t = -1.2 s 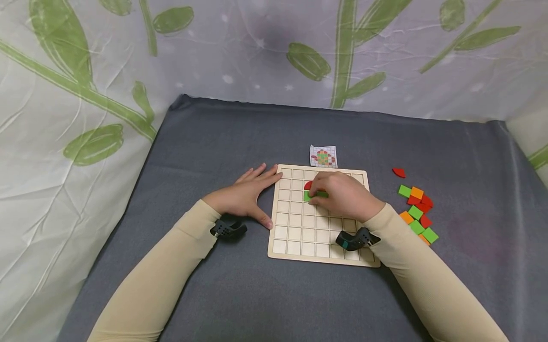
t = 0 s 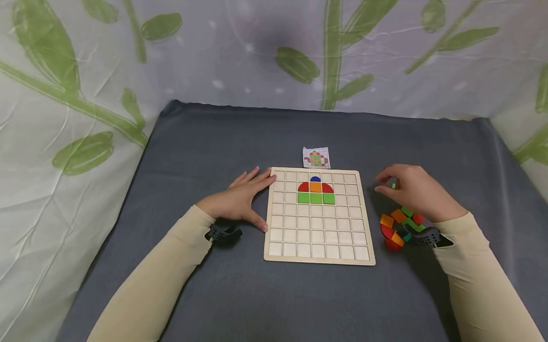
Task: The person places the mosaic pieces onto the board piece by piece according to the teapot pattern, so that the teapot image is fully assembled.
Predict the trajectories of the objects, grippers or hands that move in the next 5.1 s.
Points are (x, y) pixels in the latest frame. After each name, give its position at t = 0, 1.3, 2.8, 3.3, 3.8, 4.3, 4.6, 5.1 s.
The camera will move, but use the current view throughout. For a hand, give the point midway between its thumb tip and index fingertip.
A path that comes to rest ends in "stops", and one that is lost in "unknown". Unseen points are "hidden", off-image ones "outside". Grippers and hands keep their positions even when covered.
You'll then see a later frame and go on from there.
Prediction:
orange square tile: (387, 220) (389, 217) (329, 210) stops
right hand: (365, 189) (371, 222) (324, 212) (323, 213) (340, 202) (378, 186) (387, 187) (378, 191)

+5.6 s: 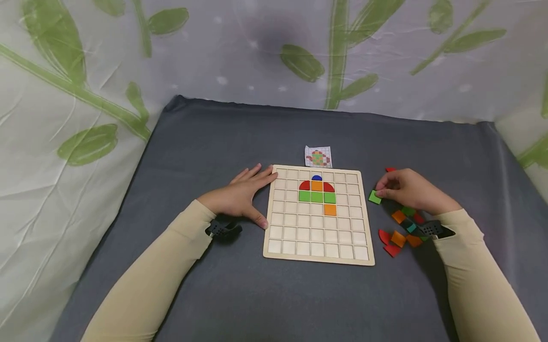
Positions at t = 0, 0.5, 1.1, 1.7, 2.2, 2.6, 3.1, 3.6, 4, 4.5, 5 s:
green square tile: (375, 197) (352, 193) (323, 202) (317, 208) stops
orange square tile: (398, 217) (398, 217) hidden hidden hidden hidden hidden hidden hidden (395, 215) (383, 218)
right hand: (367, 194) (345, 190) (316, 199) (310, 206) (310, 207) (313, 206) (338, 202) (363, 209) (383, 216) (384, 216) (374, 220)

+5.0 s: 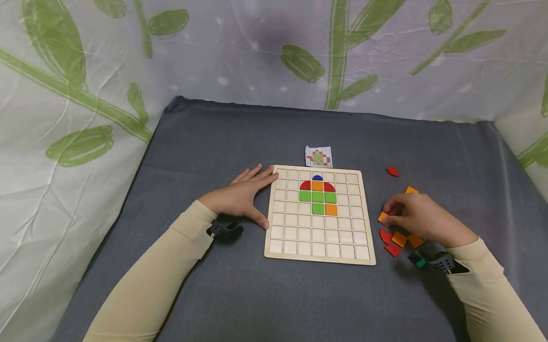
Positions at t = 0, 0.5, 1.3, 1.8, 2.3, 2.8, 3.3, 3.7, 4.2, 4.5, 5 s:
orange square tile: (384, 218) (376, 215) (326, 202) (306, 204) stops
right hand: (374, 219) (368, 215) (319, 201) (300, 203) (297, 207) (298, 207) (311, 207) (333, 204) (362, 205) (376, 216) (391, 224)

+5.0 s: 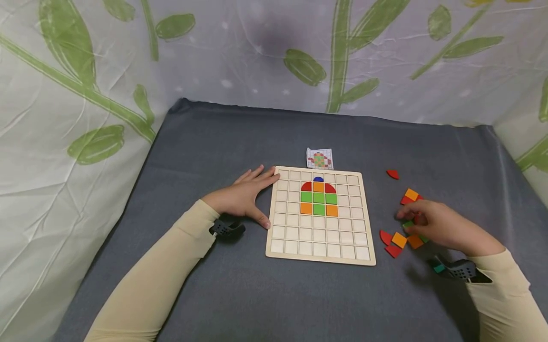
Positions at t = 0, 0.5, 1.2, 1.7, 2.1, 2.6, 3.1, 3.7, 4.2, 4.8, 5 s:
green square tile: (408, 227) (408, 227) (412, 232) (408, 231) (392, 222) (370, 216) (345, 214) (333, 223) (333, 227) stops
right hand: (391, 225) (392, 228) (398, 232) (396, 230) (385, 222) (362, 213) (339, 212) (327, 220) (325, 224) (334, 223) (345, 223)

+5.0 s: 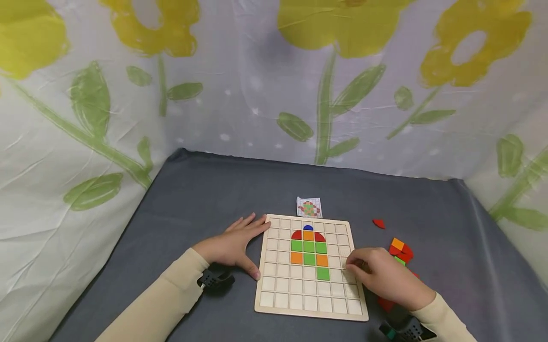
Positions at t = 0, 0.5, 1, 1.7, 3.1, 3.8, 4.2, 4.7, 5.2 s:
orange square tile: (388, 287) (388, 287) (388, 287) (388, 287) (384, 286) (344, 263) (319, 262) (310, 268) (309, 267)
right hand: (336, 267) (370, 263) (390, 267) (384, 273) (372, 282) (335, 261) (309, 261) (301, 264) (300, 265)

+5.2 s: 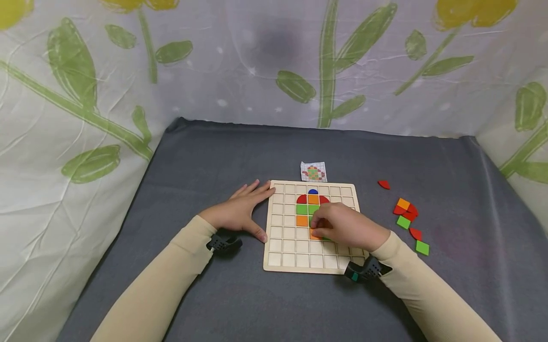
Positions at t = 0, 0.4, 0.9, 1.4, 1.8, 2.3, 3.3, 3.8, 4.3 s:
green square tile: (403, 222) (403, 222) (403, 222) (403, 221) (401, 221) (385, 224) (379, 227) (367, 224) (334, 219)
right hand: (305, 232) (321, 229) (368, 219) (392, 220) (392, 223) (375, 226) (371, 228) (361, 222) (328, 217)

